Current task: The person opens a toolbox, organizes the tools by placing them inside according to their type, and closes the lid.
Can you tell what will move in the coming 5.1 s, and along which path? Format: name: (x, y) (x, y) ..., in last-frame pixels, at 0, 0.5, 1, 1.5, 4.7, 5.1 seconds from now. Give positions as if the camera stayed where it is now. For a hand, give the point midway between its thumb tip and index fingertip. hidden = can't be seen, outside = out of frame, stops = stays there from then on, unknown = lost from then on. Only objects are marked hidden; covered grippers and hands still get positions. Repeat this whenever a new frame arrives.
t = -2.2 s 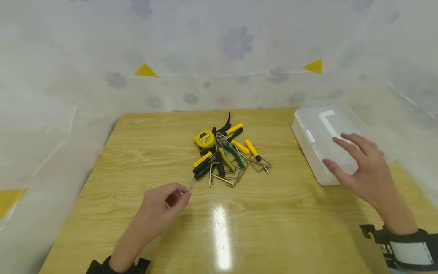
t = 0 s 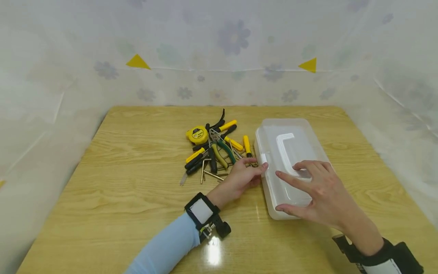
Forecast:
left hand: (265, 161) (265, 160) (258, 161) (258, 171) (262, 170) (228, 177)

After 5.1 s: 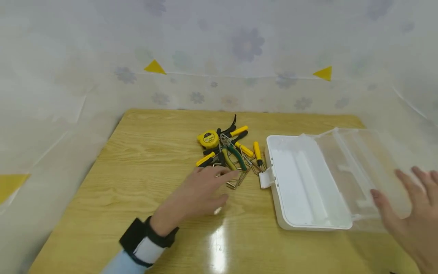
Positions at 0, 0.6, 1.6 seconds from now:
left hand: (236, 183) (181, 194) unknown
right hand: (372, 183) (300, 203) unknown

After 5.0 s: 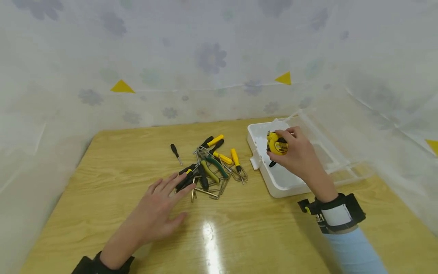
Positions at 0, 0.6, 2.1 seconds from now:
yellow tape measure: (278, 143) (269, 158) (270, 137)
right hand: (275, 144) (270, 166) unknown

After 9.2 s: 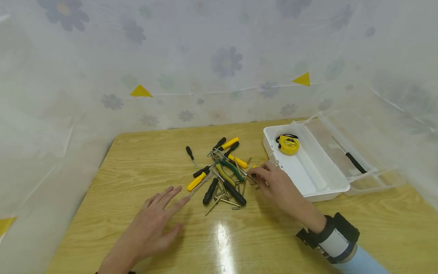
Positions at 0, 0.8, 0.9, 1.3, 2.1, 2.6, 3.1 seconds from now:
yellow-handled screwdriver: (256, 167) (267, 168) (275, 168) (311, 153) (329, 160) (346, 155) (346, 155)
left hand: (188, 210) (188, 209) (188, 209) (202, 207) (221, 216) (212, 215) unknown
right hand: (254, 177) (265, 162) (271, 160) (310, 154) (324, 155) (310, 154) unknown

